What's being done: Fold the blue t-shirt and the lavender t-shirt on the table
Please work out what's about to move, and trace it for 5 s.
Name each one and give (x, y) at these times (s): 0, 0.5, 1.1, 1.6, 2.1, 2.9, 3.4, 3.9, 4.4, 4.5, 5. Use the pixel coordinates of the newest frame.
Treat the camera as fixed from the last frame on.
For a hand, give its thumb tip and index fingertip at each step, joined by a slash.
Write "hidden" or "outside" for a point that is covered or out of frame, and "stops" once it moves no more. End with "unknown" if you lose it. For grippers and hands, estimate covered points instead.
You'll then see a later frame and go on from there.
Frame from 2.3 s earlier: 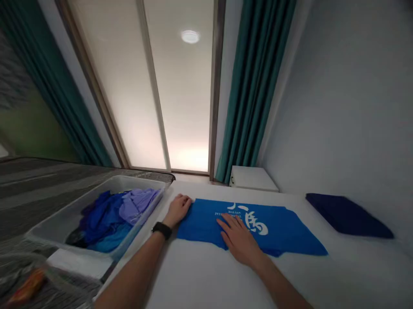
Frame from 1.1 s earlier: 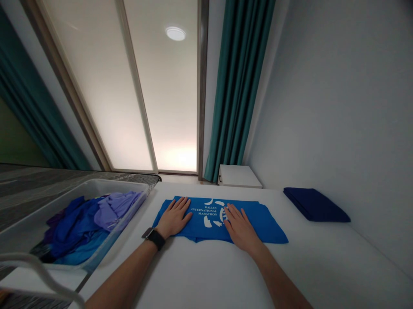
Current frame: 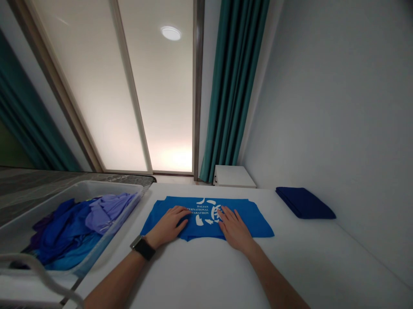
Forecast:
blue t-shirt with white print: (208, 218) (206, 217) (207, 218) (207, 218) (207, 218) (209, 219) (209, 209) (211, 201) (213, 201) (213, 200) (212, 204)
left hand: (188, 219)/(194, 213) (197, 227)/(200, 212) (182, 216)/(181, 203) (182, 215)/(181, 204) (178, 198)/(183, 198) (176, 203)/(180, 198) (172, 194)/(172, 193) (171, 207)/(177, 206) (203, 207)/(206, 199) (207, 202)/(209, 195) (208, 203)/(209, 194)
right hand: (219, 222)/(217, 211) (215, 225)/(217, 212) (239, 212)/(245, 203) (232, 212)/(229, 202) (237, 203)/(233, 198) (239, 204)/(237, 201) (248, 196)/(246, 195) (255, 209)/(249, 206) (224, 204)/(222, 200) (216, 201)/(214, 196) (210, 204)/(210, 195)

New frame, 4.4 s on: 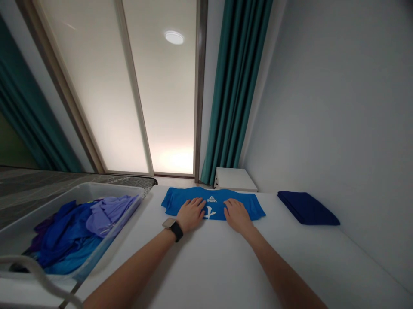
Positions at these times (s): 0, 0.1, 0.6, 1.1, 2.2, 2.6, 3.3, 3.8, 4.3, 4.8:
blue t-shirt with white print: (214, 204) (213, 204) (213, 207) (215, 214) (219, 222) (221, 228) (234, 232) stops
left hand: (204, 211)/(207, 203) (208, 206)/(210, 198) (209, 207)/(210, 197) (210, 217)/(211, 206) (214, 226)/(214, 212) (215, 233)/(214, 217) (176, 235)/(183, 222) (175, 230)/(180, 232) (176, 231)/(176, 235) (178, 239)/(181, 238)
right hand: (225, 208)/(223, 204) (217, 205)/(215, 199) (211, 207)/(211, 198) (212, 217)/(213, 206) (216, 217)/(219, 206) (219, 223)/(222, 210) (231, 226)/(233, 213) (194, 211)/(188, 207) (191, 205)/(189, 205) (192, 203)/(194, 204)

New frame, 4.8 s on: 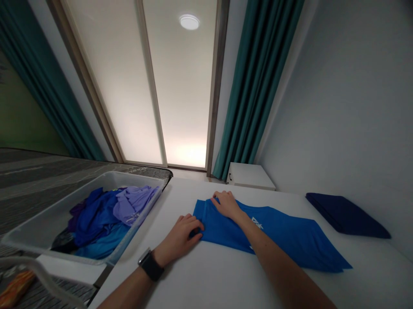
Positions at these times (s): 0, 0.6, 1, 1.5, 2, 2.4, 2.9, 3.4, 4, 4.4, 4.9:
blue t-shirt with white print: (261, 233) (260, 230) (261, 232) (262, 233) (257, 233) (255, 232) (243, 231) (229, 231) (225, 229) (221, 227) (217, 226)
left hand: (201, 234)/(203, 233) (203, 231)/(206, 231) (195, 219)/(199, 217) (195, 223)/(199, 217) (187, 227)/(192, 230) (222, 231)/(224, 213) (210, 231)/(212, 214) (206, 224)/(209, 210) (225, 239)/(229, 221) (245, 226)/(250, 218) (263, 215)/(262, 214)
right hand: (212, 198)/(213, 198) (226, 194)/(224, 194) (231, 199)/(228, 191) (212, 248)/(207, 226) (226, 233)/(223, 217) (227, 233)/(224, 216) (230, 234)/(226, 217) (242, 230)/(235, 219) (260, 225)/(250, 217) (286, 228)/(271, 219) (300, 252)/(288, 241)

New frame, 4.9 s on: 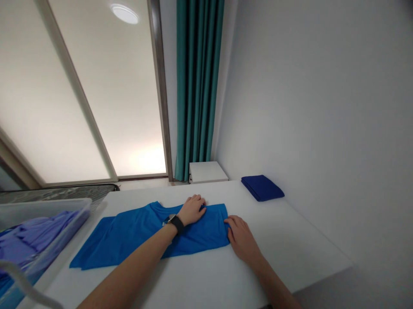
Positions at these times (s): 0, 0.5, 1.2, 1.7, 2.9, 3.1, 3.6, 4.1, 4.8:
left hand: (205, 207)/(205, 206) (204, 203)/(203, 204) (211, 203)/(216, 201) (219, 209)/(220, 210) (221, 206)/(220, 208) (222, 206)/(221, 207) (221, 205)/(223, 205) (215, 202)/(217, 203) (210, 203)/(213, 201)
right hand: (231, 228)/(223, 223) (235, 229)/(227, 227) (226, 231)/(228, 239) (229, 231)/(229, 238) (228, 227)/(229, 235) (232, 232)/(230, 237) (229, 232)/(230, 236) (232, 231)/(231, 236) (230, 229)/(222, 218)

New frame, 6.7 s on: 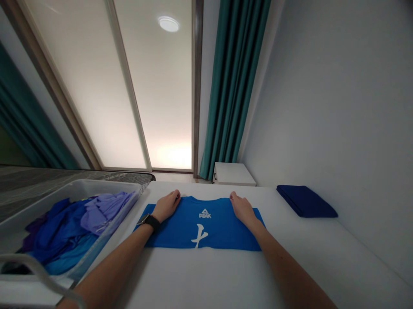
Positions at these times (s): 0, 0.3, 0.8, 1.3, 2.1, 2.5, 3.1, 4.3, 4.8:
blue t-shirt with white print: (202, 223) (202, 223) (202, 222) (203, 224) (206, 235) stops
left hand: (180, 198)/(180, 198) (176, 197)/(178, 196) (201, 214)/(204, 203) (207, 228)/(208, 211) (184, 226)/(182, 210) (173, 224)/(172, 208) (169, 217)/(172, 208) (165, 212)/(169, 210) (166, 214)/(170, 209)
right hand: (231, 199)/(230, 199) (232, 201)/(230, 196) (221, 212)/(219, 202) (212, 227)/(214, 210) (215, 238)/(217, 219) (225, 233)/(228, 215) (244, 222)/(244, 210) (251, 219)/(246, 220) (251, 219)/(244, 217)

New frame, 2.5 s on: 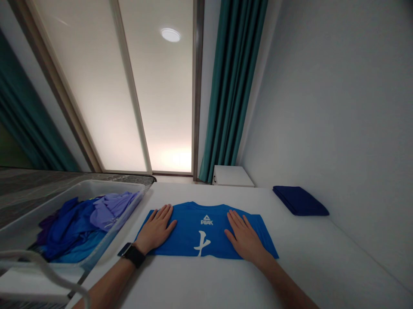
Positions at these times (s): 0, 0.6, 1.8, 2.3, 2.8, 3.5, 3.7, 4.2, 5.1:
left hand: (175, 221)/(174, 207) (172, 215)/(174, 208) (168, 210)/(171, 209) (169, 212)/(172, 208) (156, 225)/(159, 223) (167, 209)/(167, 207) (164, 210)/(166, 210) (176, 208)/(180, 207) (206, 215)/(202, 216)
right hand: (224, 230)/(227, 214) (242, 220)/(242, 209) (248, 217)/(244, 218) (248, 217)/(241, 215) (260, 236)/(256, 235) (249, 215)/(245, 212) (249, 214)/(243, 215) (236, 210)/(232, 211) (214, 213)/(215, 215)

